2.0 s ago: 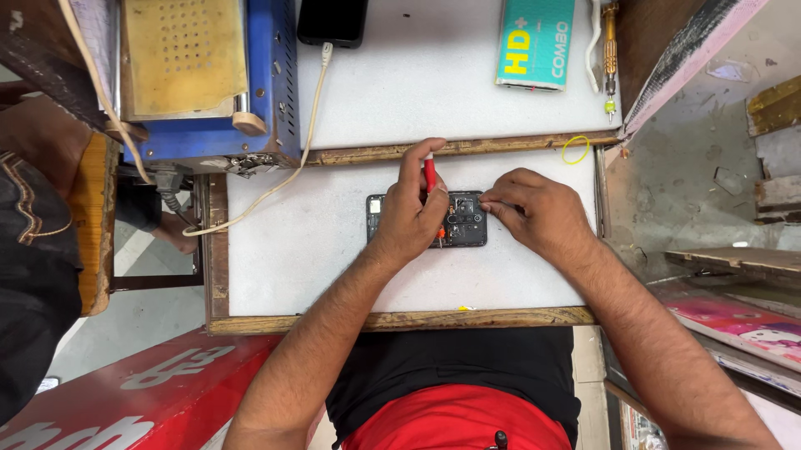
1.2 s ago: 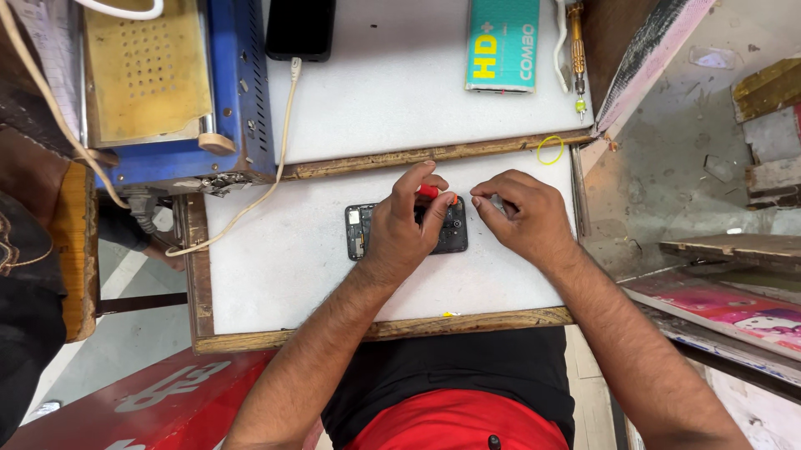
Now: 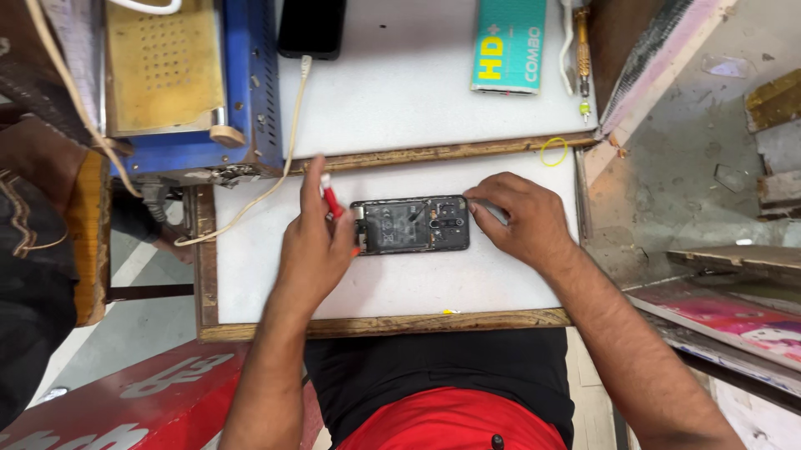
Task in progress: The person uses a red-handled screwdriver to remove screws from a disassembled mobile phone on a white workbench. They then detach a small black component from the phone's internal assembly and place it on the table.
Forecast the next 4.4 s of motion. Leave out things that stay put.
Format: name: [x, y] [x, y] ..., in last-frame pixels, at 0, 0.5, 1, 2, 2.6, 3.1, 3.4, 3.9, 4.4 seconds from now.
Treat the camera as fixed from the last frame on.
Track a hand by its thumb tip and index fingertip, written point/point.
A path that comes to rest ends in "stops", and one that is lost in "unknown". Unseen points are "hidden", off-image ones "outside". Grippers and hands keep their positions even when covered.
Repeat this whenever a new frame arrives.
red-handled screwdriver: [337, 210] [301, 251] stops
left hand: [347, 217]/[313, 163] [259, 221]/[234, 202] [182, 194]/[181, 188] [447, 209]/[446, 200] stops

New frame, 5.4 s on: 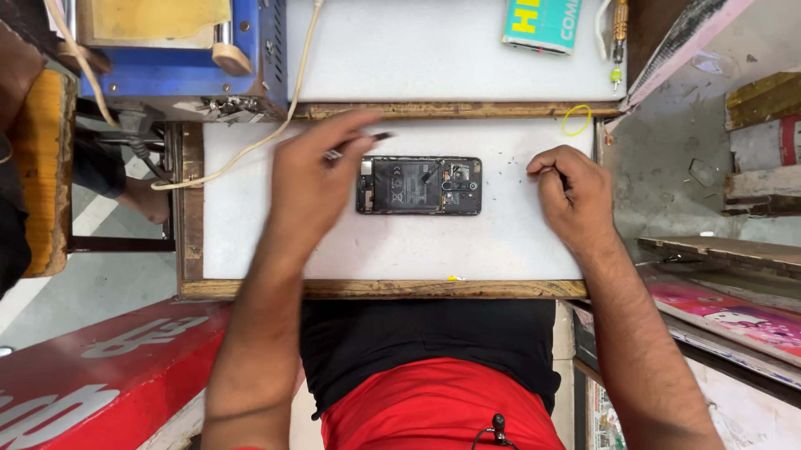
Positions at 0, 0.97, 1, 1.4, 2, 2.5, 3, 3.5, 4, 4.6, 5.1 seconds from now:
red-handled screwdriver: [313, 200] [313, 200] [313, 200] [313, 200] [313, 200] [360, 197] [416, 193] [438, 198] [450, 197] [330, 199] [333, 197]
thin metal tweezers: [359, 145] hidden hidden hidden hidden hidden hidden hidden hidden hidden [228, 112]
left hand: [370, 143]/[374, 114] [439, 206]/[438, 176] [444, 208]/[443, 176] [437, 191]/[437, 171] [434, 190]/[431, 171] [369, 182]/[347, 155] [431, 202]/[396, 143] [457, 204]/[445, 171] [472, 208]/[458, 167] [342, 187]/[312, 145] [240, 119]/[219, 124]
right hand: [553, 170]/[537, 169] [516, 208]/[504, 199] [514, 209]/[502, 198] [479, 226]/[467, 209] [474, 213]/[453, 205] [470, 221]/[457, 178] [468, 217]/[464, 175] [476, 224]/[470, 163] [475, 220]/[469, 169] [473, 223]/[464, 182] [468, 211]/[462, 184]

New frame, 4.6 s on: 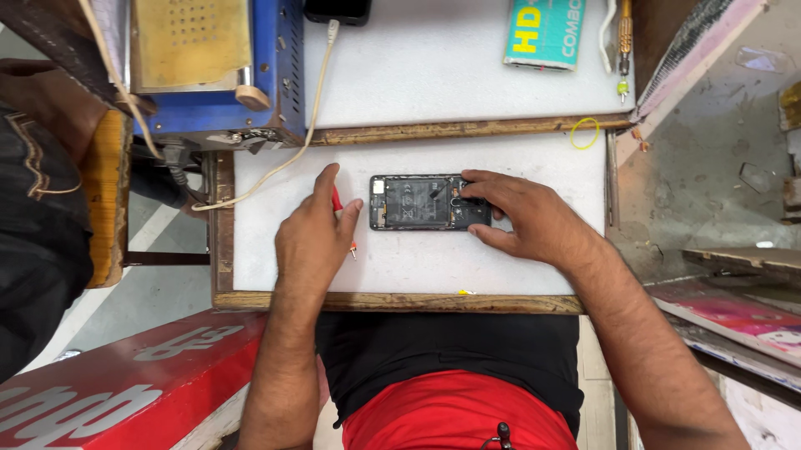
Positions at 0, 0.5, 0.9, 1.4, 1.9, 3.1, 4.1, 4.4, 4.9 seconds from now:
thin metal tweezers: hidden [245, 139] [424, 244] [442, 237] hidden [443, 229] stops
left hand: [350, 201]/[322, 164] [255, 144]/[238, 149] [431, 243]/[427, 233] [447, 235]/[442, 223] [456, 235]/[448, 233] [446, 230]/[438, 235] stops
right hand: [475, 232]/[464, 193] [469, 221]/[462, 195] [469, 226]/[465, 206] [478, 257]/[468, 225] [474, 257]/[467, 225] [458, 232]/[460, 222] [465, 232]/[464, 216] [462, 232]/[468, 215] [460, 221]/[465, 213]

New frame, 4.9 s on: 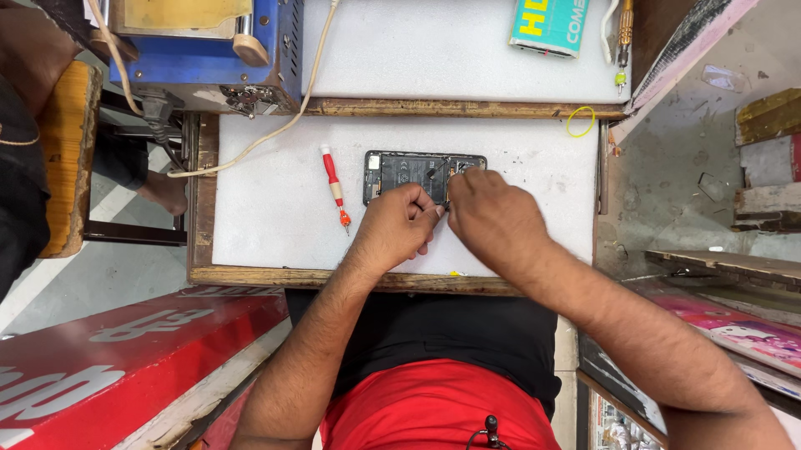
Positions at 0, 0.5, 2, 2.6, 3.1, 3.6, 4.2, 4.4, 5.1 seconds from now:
thin metal tweezers: [437, 210] [439, 208] [229, 101] hidden hidden hidden hidden hidden hidden
left hand: [441, 212]/[432, 220] [440, 210]/[432, 216] [235, 97]/[223, 103] [324, 143]/[309, 119] [428, 221]/[426, 148] [426, 219]/[422, 149] [429, 217]/[423, 148] [427, 219]/[423, 148] [462, 203]/[466, 181]
right hand: [459, 204]/[465, 196] [541, 179]/[549, 172] [530, 169]/[544, 174] [540, 171]/[541, 162] [475, 203]/[458, 194] [484, 204]/[454, 195] [459, 213]/[452, 192] [470, 215]/[457, 181] [513, 202]/[511, 146]

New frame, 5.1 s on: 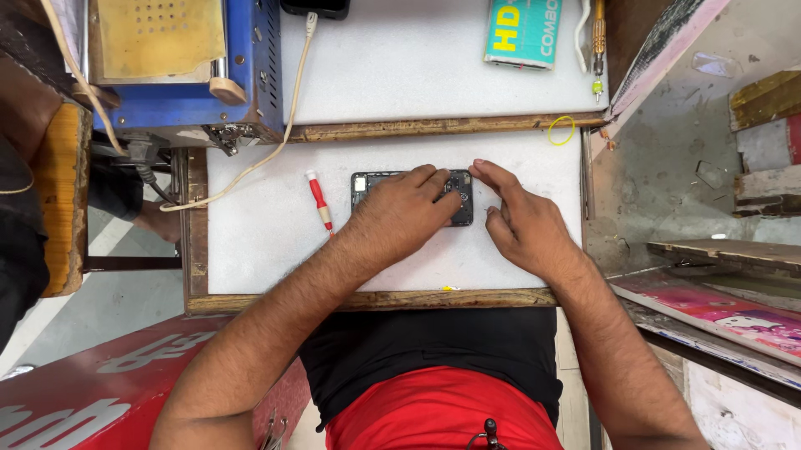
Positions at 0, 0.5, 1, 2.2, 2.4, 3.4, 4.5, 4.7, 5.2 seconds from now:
left hand: [443, 217]/[446, 195] [433, 216]/[444, 201] [460, 212]/[452, 203] [418, 228]/[414, 203] [417, 225]/[412, 200] [421, 225]/[408, 190] [433, 216]/[435, 197] [434, 212]/[436, 196] [440, 213]/[431, 205]
right hand: [493, 214]/[485, 160] [487, 221]/[483, 162] [482, 224]/[478, 162] [451, 241]/[437, 215] [449, 226]/[439, 210] [439, 223]/[429, 198] [445, 227]/[438, 167] [448, 233]/[440, 168] [463, 226]/[458, 163]

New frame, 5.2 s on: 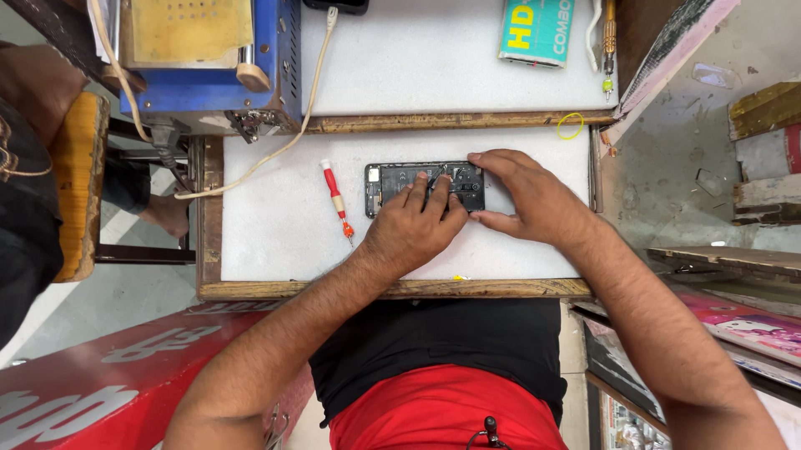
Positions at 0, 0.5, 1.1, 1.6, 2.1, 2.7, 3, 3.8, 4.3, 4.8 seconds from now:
small black phone board cover: [467, 188] [467, 188] [474, 188] [474, 187] [469, 184] [470, 176] [491, 174] [499, 191] [499, 196] [484, 198]
left hand: [453, 208]/[445, 200] [452, 213]/[445, 204] [459, 219]/[439, 187] [457, 219]/[443, 189] [456, 223]/[444, 197] [454, 219]/[440, 189] [430, 197]/[429, 183] [456, 202]/[457, 184] [464, 212]/[465, 200] [459, 214]/[462, 203]
right hand: [476, 220]/[473, 157] [476, 223]/[482, 167] [475, 221]/[479, 185] [479, 214]/[472, 172] [481, 219]/[479, 195] [486, 211]/[484, 193] [511, 184]/[518, 167] [512, 190]/[512, 168] [519, 187]/[509, 170] [499, 209]/[493, 184]

